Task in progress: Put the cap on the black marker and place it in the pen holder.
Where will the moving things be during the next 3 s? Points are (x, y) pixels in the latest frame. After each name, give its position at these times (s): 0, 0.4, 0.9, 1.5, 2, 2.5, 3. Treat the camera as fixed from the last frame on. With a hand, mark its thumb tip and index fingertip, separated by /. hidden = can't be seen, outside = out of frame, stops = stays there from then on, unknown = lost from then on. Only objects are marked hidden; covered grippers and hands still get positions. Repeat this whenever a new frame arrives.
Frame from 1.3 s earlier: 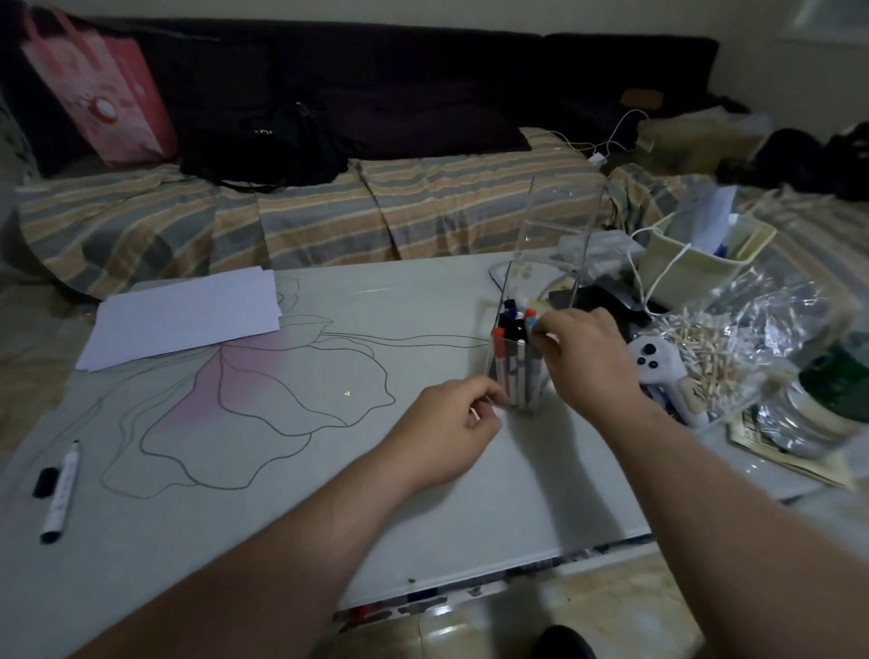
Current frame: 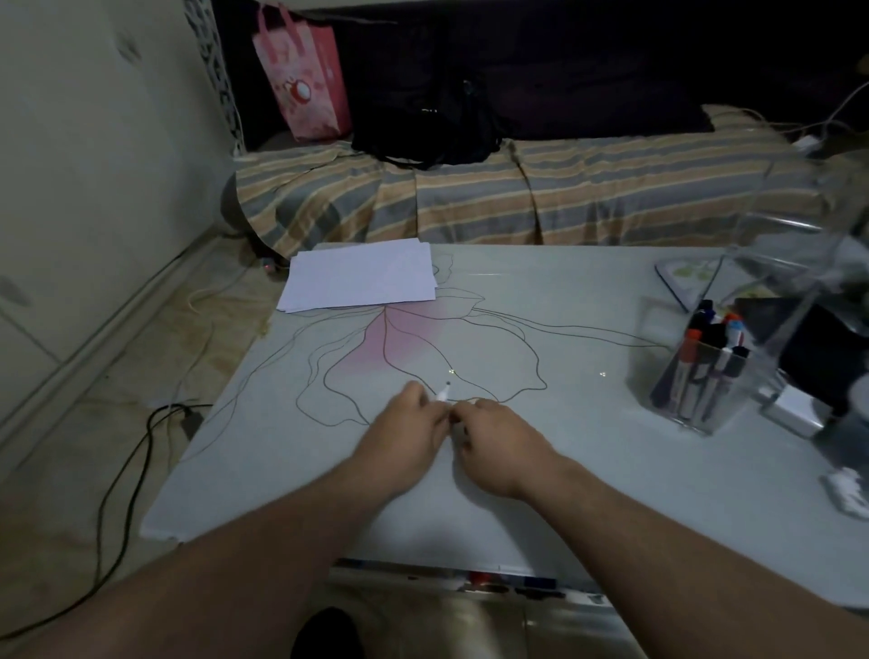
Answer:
white-barreled black marker: (443, 399) (454, 461) (533, 387) (551, 362) (546, 365) (587, 370) outside
black marker cap: hidden hidden (456, 378) (503, 365) (527, 363) (709, 314) outside
left hand: (445, 423)/(445, 414) (441, 428)/(460, 387) (442, 370)/(461, 371) (476, 358)/(500, 364) (510, 362)/(514, 364) (540, 360)/(531, 373) (607, 425)/(606, 422)
right hand: (468, 437)/(452, 422) (457, 428)/(461, 431) (529, 392)/(529, 375) (533, 359)/(539, 359) (524, 366)/(534, 367) (546, 367)/(552, 364) (838, 279)/outside

